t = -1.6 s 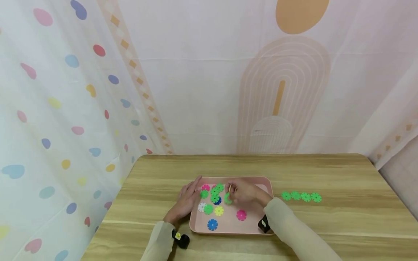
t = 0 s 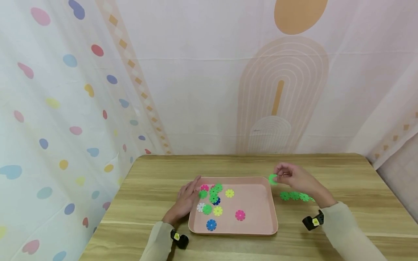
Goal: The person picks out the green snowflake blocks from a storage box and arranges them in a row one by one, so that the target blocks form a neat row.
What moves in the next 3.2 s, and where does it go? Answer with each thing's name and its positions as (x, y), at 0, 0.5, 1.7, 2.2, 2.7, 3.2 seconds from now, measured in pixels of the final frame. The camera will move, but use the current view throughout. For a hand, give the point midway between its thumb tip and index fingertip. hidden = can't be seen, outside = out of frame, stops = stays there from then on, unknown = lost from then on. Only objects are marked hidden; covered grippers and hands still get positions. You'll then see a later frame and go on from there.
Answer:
green snowflake block: (273, 179) (297, 182) (325, 197) (324, 197) (325, 197) hidden
right hand: (263, 177) (287, 179) (314, 194) (314, 193) (304, 181) (255, 175)

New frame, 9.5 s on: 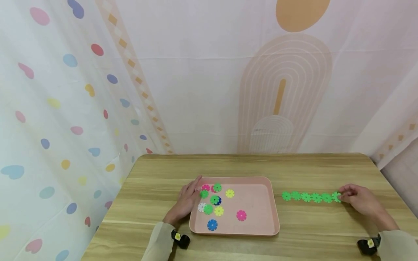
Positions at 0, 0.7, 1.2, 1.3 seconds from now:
right hand: (327, 193) (323, 188) (262, 179) (252, 181)

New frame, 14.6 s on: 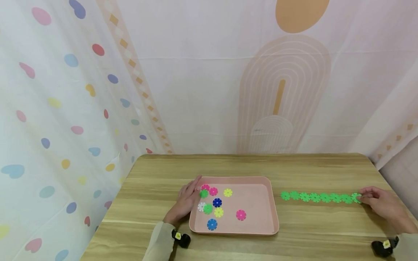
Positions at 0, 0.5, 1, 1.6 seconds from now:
right hand: (347, 193) (348, 193) (343, 187) (281, 175)

